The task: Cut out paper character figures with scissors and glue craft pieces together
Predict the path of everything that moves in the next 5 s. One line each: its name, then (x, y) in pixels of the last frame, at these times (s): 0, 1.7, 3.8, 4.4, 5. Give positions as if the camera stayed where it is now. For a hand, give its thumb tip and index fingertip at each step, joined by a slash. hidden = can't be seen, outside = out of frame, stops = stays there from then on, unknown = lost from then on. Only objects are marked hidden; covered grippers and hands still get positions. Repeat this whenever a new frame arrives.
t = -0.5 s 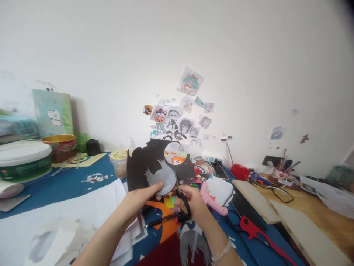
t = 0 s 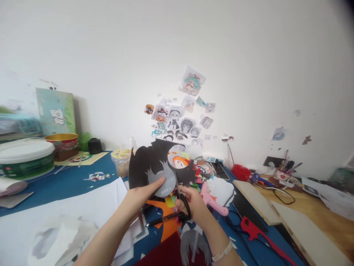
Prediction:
black paper sheet with gray hair template: (159, 171) hidden (161, 175) (153, 169) (165, 179)
black-handled scissors: (180, 197) (181, 198) (183, 199) (175, 203) (184, 203)
right hand: (170, 205)/(170, 197) (182, 201)/(169, 198) (176, 205)/(170, 188) (175, 208)/(164, 207) (185, 206)/(180, 212)

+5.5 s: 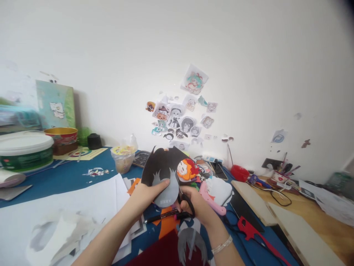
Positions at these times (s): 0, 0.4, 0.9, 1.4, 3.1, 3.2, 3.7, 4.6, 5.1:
black paper sheet with gray hair template: (164, 176) (164, 176) (164, 177) (164, 177) (167, 177) (167, 177) (169, 178) (167, 178) (175, 173)
left hand: (168, 177)/(159, 170) (168, 178)/(164, 172) (169, 178)/(161, 168) (170, 179)/(166, 171) (172, 181)/(169, 175) (173, 181)/(170, 176) (174, 181)/(173, 179) (173, 182)/(170, 174) (181, 197)/(176, 208)
right hand: (182, 204)/(176, 205) (181, 202)/(175, 204) (180, 205)/(172, 201) (178, 202)/(168, 191) (170, 195)/(169, 186) (170, 195)/(170, 186) (175, 188)/(171, 185) (171, 194)/(173, 189) (183, 189)/(179, 185)

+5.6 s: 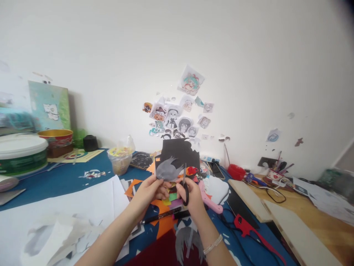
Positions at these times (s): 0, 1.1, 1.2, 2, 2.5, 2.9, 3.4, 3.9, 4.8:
black paper sheet with gray hair template: (176, 160) (165, 163) (165, 163) (167, 168) (167, 171) (165, 171) (170, 168) (168, 167) (168, 171)
black-handled scissors: (185, 186) (172, 195) (172, 195) (174, 199) stops
left hand: (166, 177)/(169, 183) (162, 175)/(157, 182) (161, 176)/(158, 178) (163, 182)/(162, 183) (159, 185)/(161, 179) (159, 183)/(160, 176) (162, 180)/(163, 167) (164, 182)/(162, 176) (162, 185)/(162, 180)
right hand: (175, 184)/(177, 184) (162, 206)/(162, 196) (162, 207)/(161, 196) (163, 208)/(162, 197) (163, 215)/(162, 199) (165, 213)/(161, 199) (163, 209)/(163, 200) (166, 206)/(164, 196) (165, 215)/(163, 200)

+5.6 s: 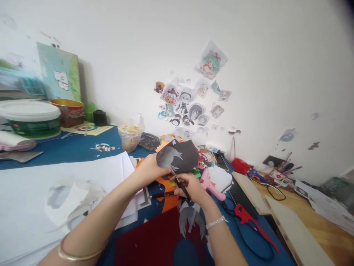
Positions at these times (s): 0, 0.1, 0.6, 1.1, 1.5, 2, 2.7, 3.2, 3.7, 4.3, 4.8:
black paper sheet with gray hair template: (178, 157) (177, 157) (177, 155) (181, 148) (181, 148) (182, 149) (180, 154) (179, 154) (177, 154) (178, 147) (176, 148)
black-handled scissors: (179, 183) (179, 183) (181, 182) (185, 177) (186, 177) (190, 178) (196, 179) (194, 178) (191, 178) (186, 174) (183, 176)
left hand: (169, 168)/(170, 164) (169, 169)/(170, 164) (173, 168)/(172, 158) (180, 164)/(173, 168) (178, 161)/(174, 169) (176, 156)/(178, 162) (180, 163)/(173, 158) (182, 162)/(173, 156) (179, 163)/(175, 155) (178, 159)/(176, 159) (176, 158)/(171, 156)
right hand: (171, 196)/(169, 182) (171, 196)/(169, 182) (173, 195)/(171, 181) (180, 186)/(174, 172) (174, 187)/(176, 171) (181, 182)/(177, 169) (191, 180)/(179, 165) (188, 181)/(180, 168) (184, 179)/(180, 170) (176, 177)/(176, 172) (178, 180)/(173, 175)

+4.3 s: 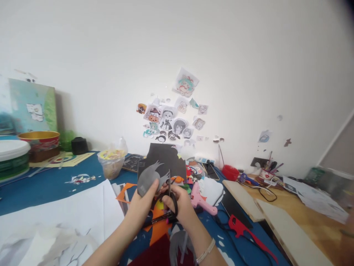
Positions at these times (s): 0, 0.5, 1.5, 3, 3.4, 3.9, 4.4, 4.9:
black paper sheet with gray hair template: (161, 168) (159, 169) (158, 171) (164, 172) (168, 172) (169, 175) (169, 175) (166, 172)
black-handled scissors: (171, 195) (167, 198) (172, 207) (171, 202) stops
left hand: (161, 180)/(160, 181) (159, 179)/(155, 178) (156, 182)/(156, 185) (162, 186)/(158, 190) (162, 184)/(161, 192) (162, 187)/(158, 198) (161, 186)/(157, 193) (159, 182)/(154, 191)
right hand: (159, 201)/(161, 194) (161, 204)/(157, 199) (168, 221)/(162, 216) (165, 210)/(160, 207) (165, 212)/(162, 205) (163, 221)/(162, 206) (161, 221)/(159, 203) (163, 212)/(159, 206)

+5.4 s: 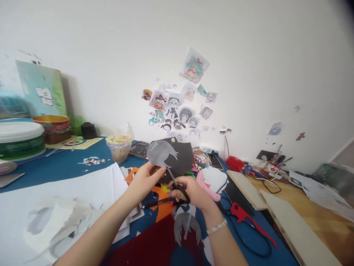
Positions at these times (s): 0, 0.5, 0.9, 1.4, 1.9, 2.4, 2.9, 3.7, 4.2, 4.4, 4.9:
black-handled scissors: (176, 185) (177, 187) (178, 188) (177, 189) (177, 189) (176, 188) (176, 187) (176, 183) (180, 180) (183, 181) (178, 184)
left hand: (167, 167)/(165, 170) (168, 170)/(163, 176) (165, 168)/(159, 178) (165, 168)/(160, 177) (165, 168)/(163, 175) (166, 170)/(161, 177) (168, 169)/(165, 176) (168, 167)/(169, 170) (170, 169)/(172, 175) (161, 159)/(164, 155) (164, 165)/(158, 154)
right hand: (169, 198)/(166, 189) (168, 200)/(167, 189) (169, 202)/(167, 189) (167, 201)/(165, 189) (167, 201)/(164, 189) (167, 201)/(165, 188) (165, 201)/(164, 185) (171, 191)/(165, 178) (177, 186)/(170, 175) (176, 187)/(172, 180) (167, 194)/(167, 179)

